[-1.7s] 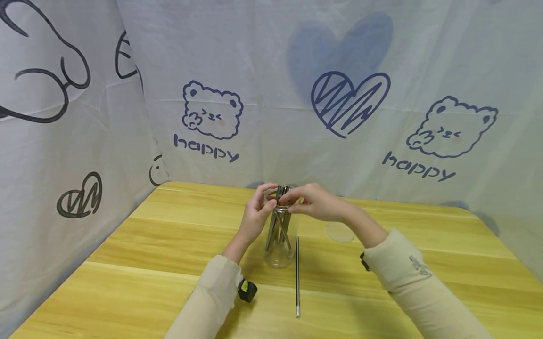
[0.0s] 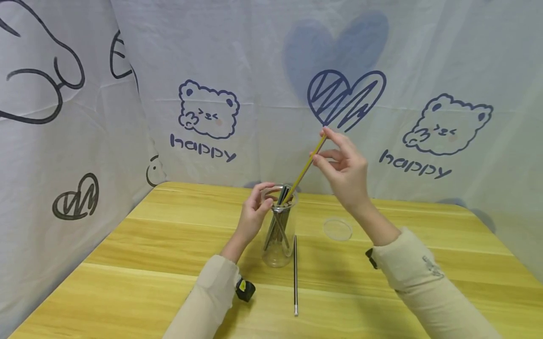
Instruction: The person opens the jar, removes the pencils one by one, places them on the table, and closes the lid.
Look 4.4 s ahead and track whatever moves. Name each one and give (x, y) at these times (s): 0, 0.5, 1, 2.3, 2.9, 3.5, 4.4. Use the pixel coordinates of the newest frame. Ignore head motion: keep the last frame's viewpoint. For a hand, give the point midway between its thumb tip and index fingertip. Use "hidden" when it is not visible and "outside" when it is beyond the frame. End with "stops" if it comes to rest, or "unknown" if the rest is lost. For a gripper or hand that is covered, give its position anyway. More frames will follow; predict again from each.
yellow pencil: (300, 176) (313, 165) (325, 166) (308, 237) (306, 254) (302, 264) (299, 273)
right hand: (314, 145) (329, 136) (344, 136) (313, 196) (306, 214) (302, 226) (296, 238)

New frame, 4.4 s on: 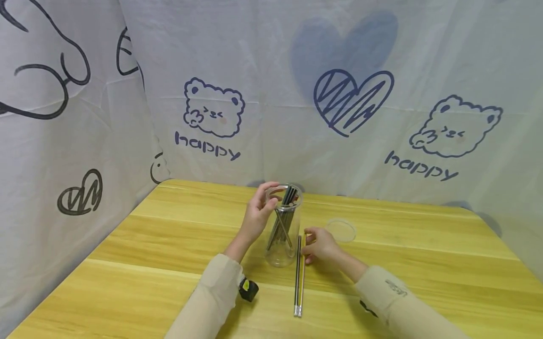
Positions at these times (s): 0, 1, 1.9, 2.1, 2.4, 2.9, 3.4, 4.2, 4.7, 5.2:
right hand: (300, 238) (298, 240) (300, 231) (300, 219) (304, 205) (299, 190) (289, 193) (273, 206) (276, 206) (280, 204)

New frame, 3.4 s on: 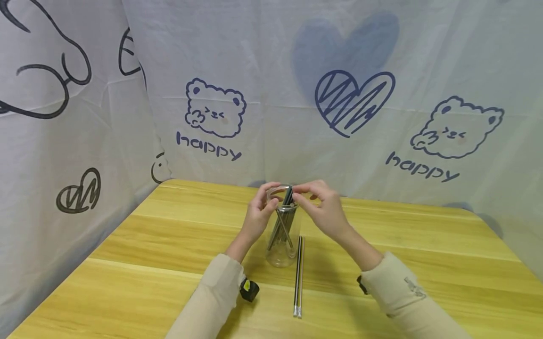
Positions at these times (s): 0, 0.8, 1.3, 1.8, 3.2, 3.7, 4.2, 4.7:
dark blue striped pencil: hidden hidden hidden hidden (297, 198) (307, 187) (331, 169) (339, 166)
right hand: (290, 193) (274, 206) (277, 206) (281, 204) (315, 169) (327, 161) (340, 152) (343, 155)

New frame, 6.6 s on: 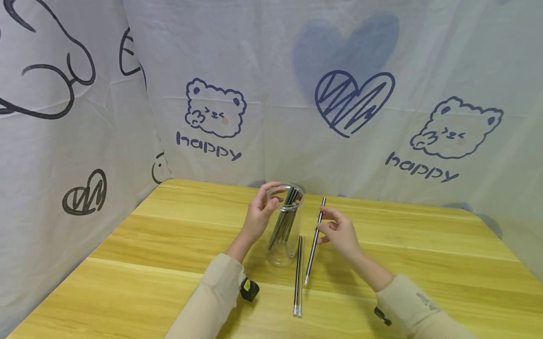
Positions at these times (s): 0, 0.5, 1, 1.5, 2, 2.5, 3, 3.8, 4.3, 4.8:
dark blue striped pencil: (315, 243) (309, 257) (308, 266) (306, 271) (306, 273) stops
right hand: (315, 214) (305, 229) (304, 236) (303, 244) (302, 245) (301, 248) (301, 249) (303, 224) (305, 207) (301, 194)

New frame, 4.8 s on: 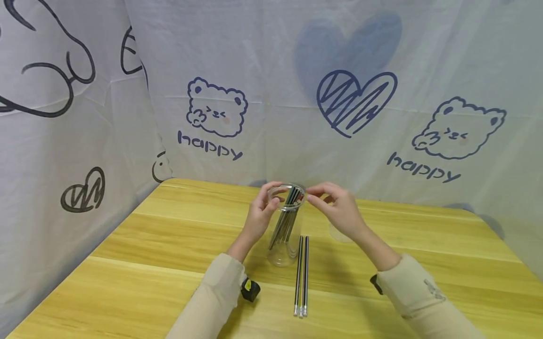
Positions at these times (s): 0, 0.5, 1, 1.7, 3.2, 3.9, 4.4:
black striped pencil: hidden hidden hidden hidden (289, 218) (297, 200) (303, 193)
right hand: (303, 194) (291, 198) (288, 204) (290, 204) (299, 185) (314, 164) (323, 165)

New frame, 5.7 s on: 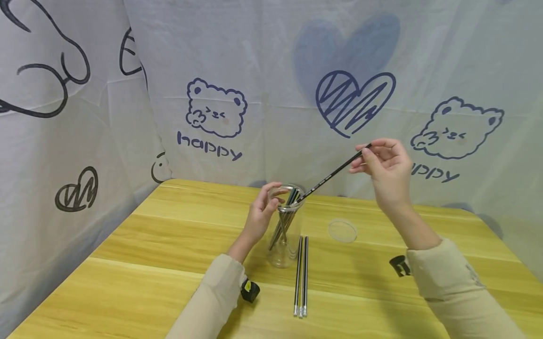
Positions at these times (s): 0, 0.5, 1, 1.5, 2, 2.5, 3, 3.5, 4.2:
black striped pencil: (330, 176) (342, 169) (337, 184) (335, 197) (331, 212) (322, 237) (316, 252) (312, 268) (312, 274)
right hand: (359, 149) (368, 145) (357, 155) (350, 165) (338, 180) (324, 200) (315, 215) (309, 230) (307, 241)

